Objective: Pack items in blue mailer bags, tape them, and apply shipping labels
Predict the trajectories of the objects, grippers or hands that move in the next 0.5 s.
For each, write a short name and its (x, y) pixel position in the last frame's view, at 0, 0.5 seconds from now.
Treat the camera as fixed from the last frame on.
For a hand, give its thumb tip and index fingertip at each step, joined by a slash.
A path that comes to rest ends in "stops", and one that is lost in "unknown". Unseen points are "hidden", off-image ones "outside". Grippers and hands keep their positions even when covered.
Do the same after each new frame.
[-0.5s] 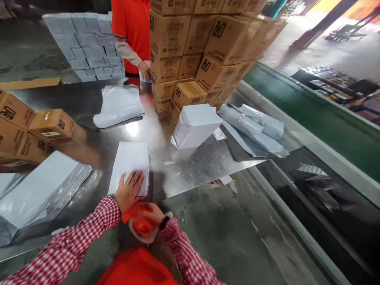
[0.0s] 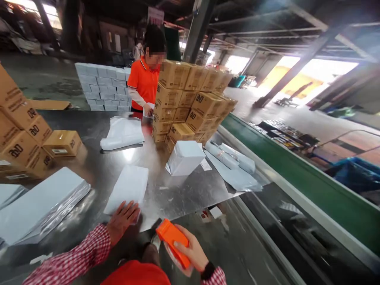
orange tape dispenser: (173, 241) (168, 211)
right hand: (174, 240)/(171, 225) (173, 218)/(161, 204)

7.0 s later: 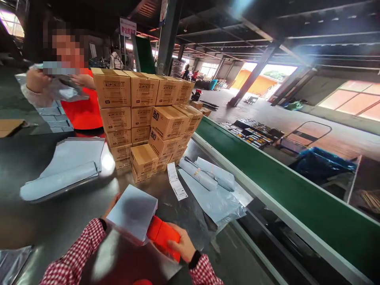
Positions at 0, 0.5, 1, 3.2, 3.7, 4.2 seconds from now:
orange tape dispenser: (163, 237) (161, 231) (159, 225) outside outside (190, 245)
box wrapped in blue mailer bag: (132, 214) (130, 231) (128, 247) (94, 242) (92, 241) (90, 250)

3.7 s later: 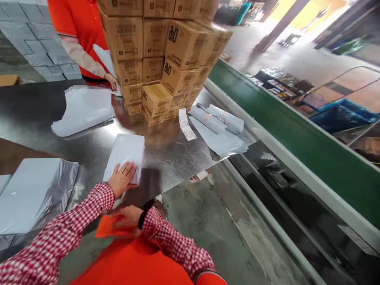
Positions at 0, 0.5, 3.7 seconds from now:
orange tape dispenser: (116, 226) (200, 164) (152, 165)
box wrapped in blue mailer bag: (125, 159) (125, 164) (120, 175)
left hand: (133, 183)/(136, 168) (130, 183)/(137, 170) (99, 166)/(105, 172)
right hand: (116, 224)/(113, 214) (195, 171)/(193, 161) (153, 161)/(144, 158)

